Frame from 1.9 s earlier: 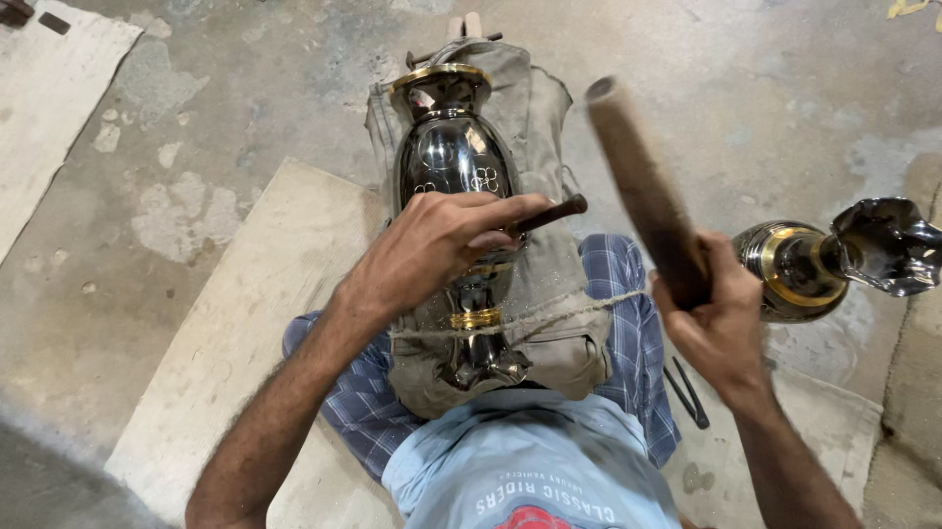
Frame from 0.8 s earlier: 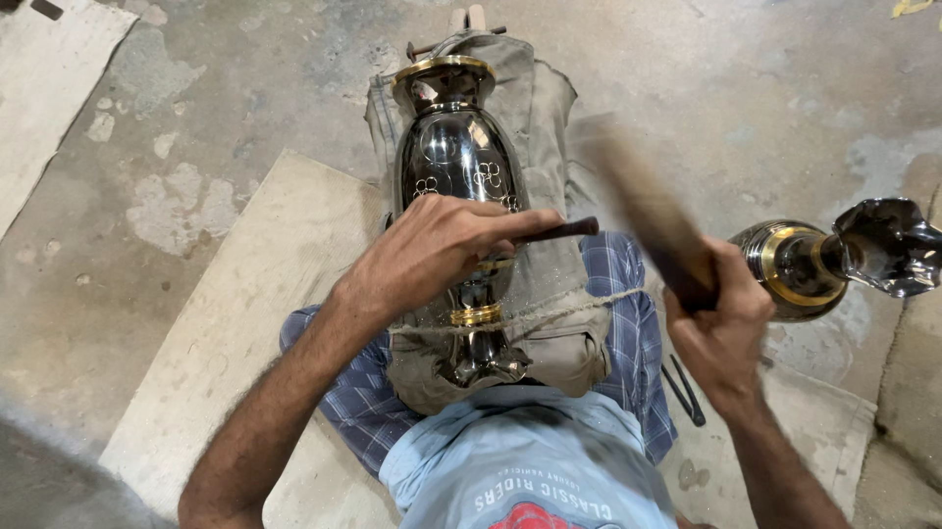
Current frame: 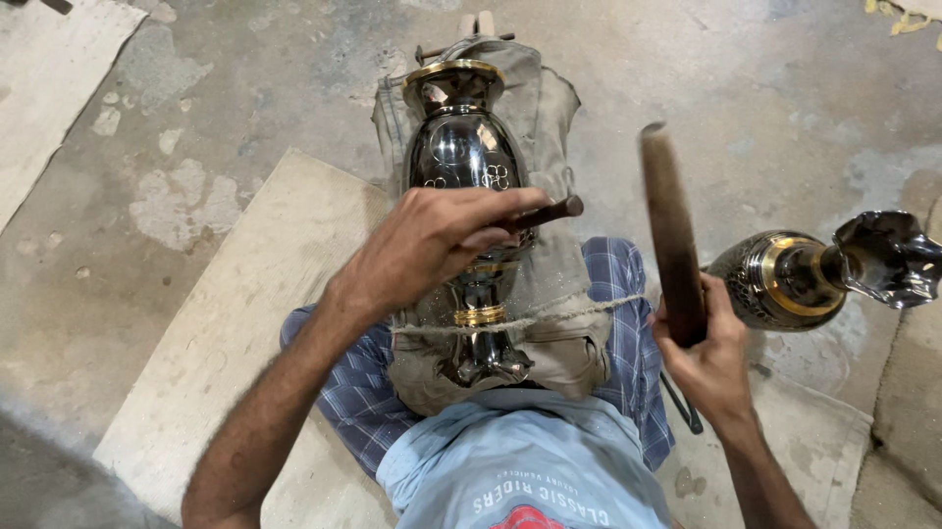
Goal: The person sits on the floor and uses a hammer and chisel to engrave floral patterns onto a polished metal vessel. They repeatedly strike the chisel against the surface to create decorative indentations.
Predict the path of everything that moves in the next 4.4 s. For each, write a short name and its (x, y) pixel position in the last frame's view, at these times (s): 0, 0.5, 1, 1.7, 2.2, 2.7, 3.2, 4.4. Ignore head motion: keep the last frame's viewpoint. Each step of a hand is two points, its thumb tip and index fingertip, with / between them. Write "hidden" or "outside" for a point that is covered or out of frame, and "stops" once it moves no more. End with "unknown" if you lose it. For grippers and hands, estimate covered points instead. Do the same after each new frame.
wooden mallet stick: (671, 235) (728, 282) (677, 256) (600, 203) (599, 186) (606, 246) (667, 188) (661, 135)
dark metal chisel: (537, 217) (552, 246) (532, 210) (513, 215) (530, 217) (526, 244) (549, 216) (500, 198)
left hand: (508, 241)/(543, 202) (492, 240)/(548, 234) (503, 235)/(533, 198) (502, 241)/(522, 194) (503, 248)/(529, 211) (502, 257)/(544, 232) (509, 244)/(549, 204) (489, 237)/(487, 186)
right hand: (656, 317)/(677, 278) (642, 324)/(664, 311) (634, 322)/(660, 313) (672, 279)/(689, 236) (672, 275)/(690, 236) (640, 304)/(664, 270) (663, 287)/(700, 235) (707, 233)/(711, 140)

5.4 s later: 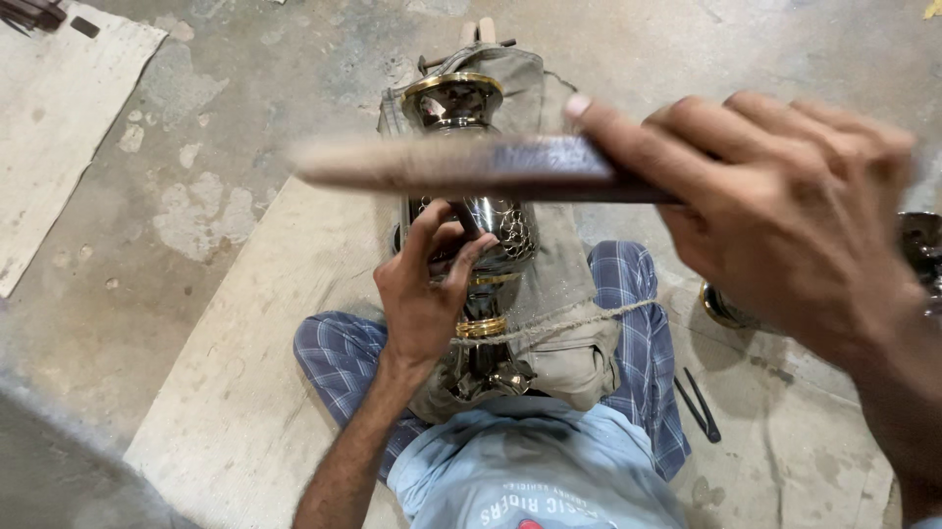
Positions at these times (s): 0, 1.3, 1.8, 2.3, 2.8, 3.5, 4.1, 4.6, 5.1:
wooden mallet stick: (567, 169) (738, 158) (715, 199) (633, 260) (665, 225) (651, 279) (665, 236) (690, 300) (659, 213)
dark metal chisel: (465, 217) (540, 221) (545, 240) (549, 255) (522, 213) (554, 254) (565, 241) (566, 255) (543, 201)
left hand: (485, 244)/(456, 202) (502, 253)/(533, 207) (504, 260)/(550, 229) (498, 260)/(551, 241) (497, 239)/(527, 199) (494, 250)/(556, 239) (518, 255)/(568, 233) (507, 253)/(558, 241) (505, 244)/(533, 189)
right hand: (654, 181)/(610, 128) (677, 253)/(708, 214) (668, 274)/(683, 252) (663, 295)/(671, 258) (644, 313)/(672, 267) (646, 326)/(663, 299) (642, 323)/(683, 279) (647, 322)/(680, 293) (682, 282)/(690, 220)

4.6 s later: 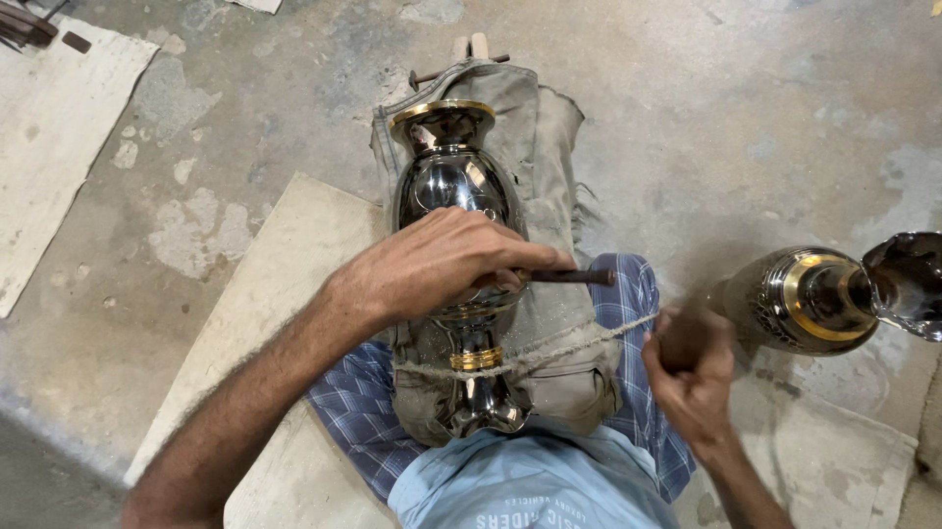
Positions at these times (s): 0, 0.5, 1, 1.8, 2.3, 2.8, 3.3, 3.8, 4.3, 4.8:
wooden mallet stick: (692, 316) (659, 228) (662, 87) (588, 163) (579, 122) (564, 150) (589, 133) (635, 94) (670, 108) (729, 133)
dark metal chisel: (564, 276) (538, 221) (489, 199) (467, 227) (444, 231) (450, 230) (466, 209) (492, 212) (516, 220) (535, 242)
left hand: (503, 274)/(555, 262) (501, 266)/(528, 210) (478, 246)/(480, 188) (475, 255)/(460, 208) (472, 251)/(435, 210) (477, 255)/(444, 218) (481, 252)/(460, 202) (487, 258)/(486, 202) (497, 266)/(508, 207) (506, 273)/(532, 228)
right hand: (649, 338)/(682, 310) (683, 298)/(692, 235) (708, 185)/(702, 86) (663, 172)/(597, 127) (655, 176)/(620, 82) (649, 140)/(560, 103) (662, 147)/(610, 88) (680, 172)/(671, 86) (683, 201)/(689, 141) (686, 238)/(707, 196)

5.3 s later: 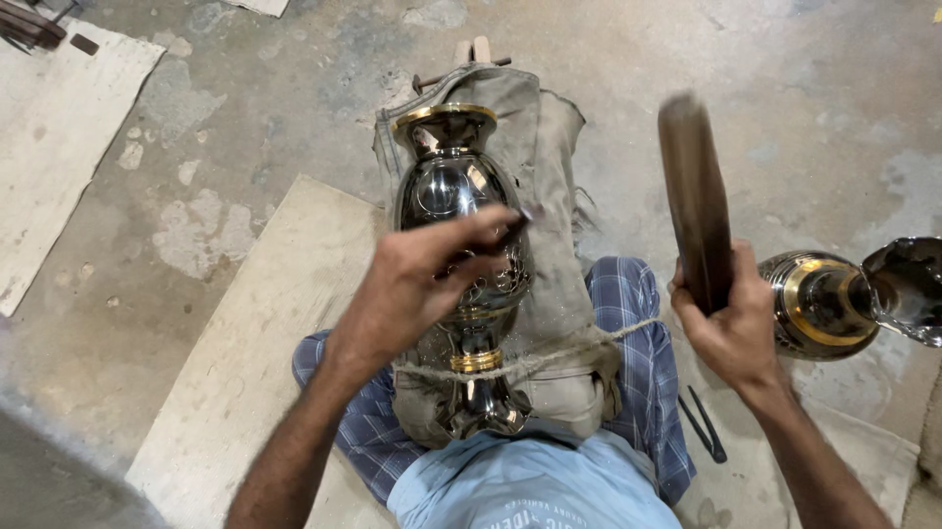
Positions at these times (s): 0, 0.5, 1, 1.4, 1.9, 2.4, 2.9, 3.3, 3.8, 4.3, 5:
wooden mallet stick: (696, 203) (618, 250) (655, 288) (690, 260) (677, 140) (593, 89) (549, 99) (564, 108) (516, 56) (575, 103) (599, 79)
dark metal chisel: (509, 235) (560, 237) (565, 274) (567, 251) (513, 197) (468, 198) (452, 208) (446, 216) (452, 219) (460, 211) (488, 197)
left hand: (494, 258)/(513, 217) (518, 263)/(561, 229) (515, 265)/(570, 260) (509, 266)/(556, 241) (499, 248)/(506, 189) (474, 243)/(461, 188) (476, 247)/(448, 204) (478, 242)/(445, 201) (484, 245)/(450, 202) (488, 247)/(456, 198) (484, 249)/(479, 191)
right hand: (681, 285)/(699, 252) (613, 327)/(646, 263) (660, 323)/(683, 289) (660, 316)/(683, 281) (690, 230)/(697, 139) (656, 146)/(609, 63) (633, 145)/(586, 98) (657, 124)/(574, 53) (621, 117)/(561, 12) (664, 141)/(593, 44) (673, 163)/(643, 70)

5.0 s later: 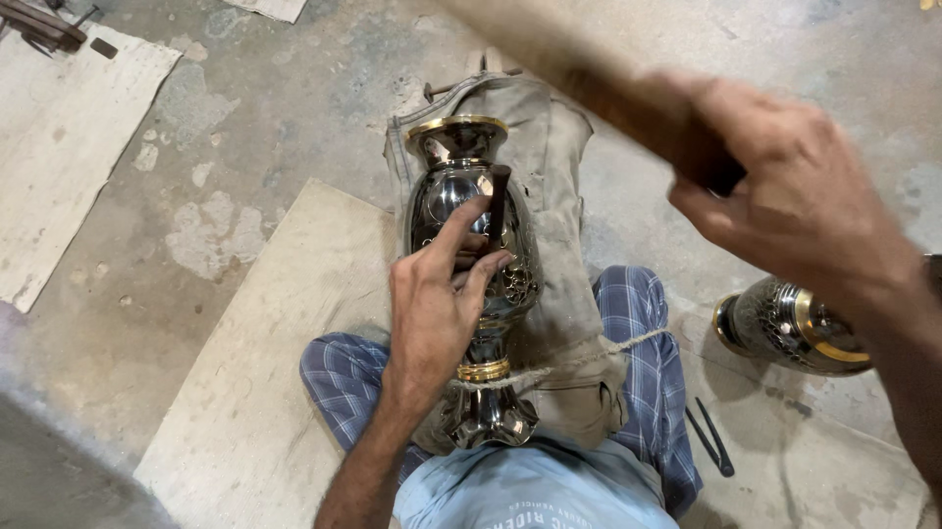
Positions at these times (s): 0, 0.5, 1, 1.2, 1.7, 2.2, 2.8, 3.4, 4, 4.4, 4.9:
wooden mallet stick: (611, 91) (638, 129) (658, 147) (640, 200) (743, 261) (707, 280) (682, 172) (620, 71) (546, 53) (612, 107) (609, 93)
dark metal chisel: (497, 206) (507, 207) (509, 191) (550, 215) (574, 267) (575, 270) (550, 212) (476, 189) (458, 203) (459, 203) (449, 211)
left hand: (493, 257)/(489, 200) (501, 257)/(494, 198) (504, 242)/(510, 181) (516, 256)/(548, 206) (521, 277)/(573, 255) (518, 279)/(565, 261) (518, 257)/(544, 201) (494, 236)/(474, 177) (480, 240)/(457, 190) (478, 238)/(458, 193) (477, 242)/(443, 197)
right hand: (684, 175)/(655, 83) (692, 209)/(662, 124) (693, 249)/(719, 157) (672, 280)/(684, 215) (662, 316)/(707, 273) (662, 322)/(690, 299) (698, 256)/(717, 186) (703, 120)/(673, 54) (628, 100)/(574, 7) (687, 103)/(595, 53) (665, 107)/(584, 42)

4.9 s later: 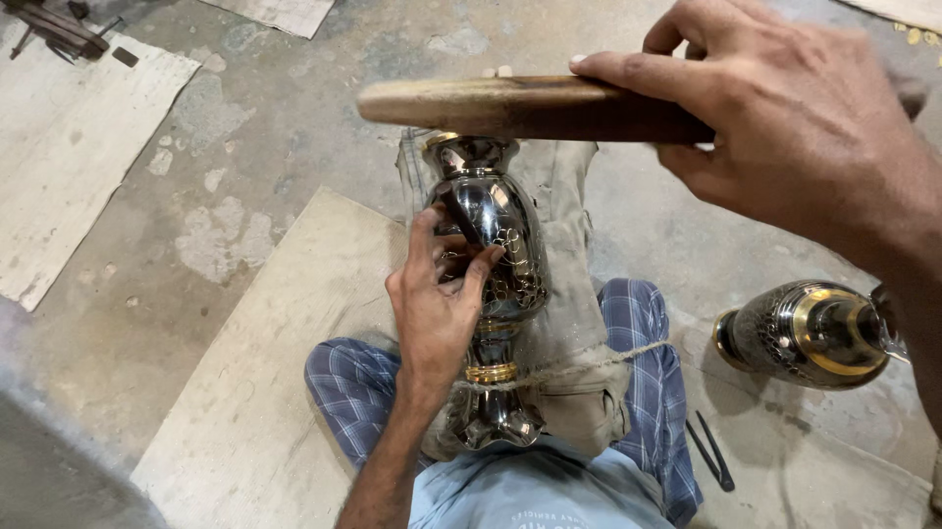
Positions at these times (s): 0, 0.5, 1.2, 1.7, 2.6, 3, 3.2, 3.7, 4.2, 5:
wooden mallet stick: (618, 110) (612, 125) (640, 130) (634, 135) (653, 131) (663, 193) (713, 205) (762, 252) (789, 419) (634, 331)
dark metal chisel: (461, 219) (460, 220) (480, 204) (489, 203) (483, 199) (545, 215) (552, 226) (576, 262) (574, 321) (588, 304)
left hand: (487, 249)/(455, 205) (494, 249)/(457, 208) (488, 249)/(473, 196) (498, 246)/(482, 198) (496, 233)/(484, 182) (519, 268)/(539, 208) (519, 277)/(544, 221) (532, 287)/(578, 257) (512, 307)/(578, 303) (538, 300)/(588, 287)
right hand: (670, 124)/(596, 62) (658, 124)/(574, 93) (693, 138)/(615, 93) (696, 154)/(629, 98) (719, 227)/(711, 139) (667, 294)/(704, 225) (700, 285)/(719, 231) (688, 304)/(710, 289) (693, 349)/(721, 346) (633, 408)/(654, 354)

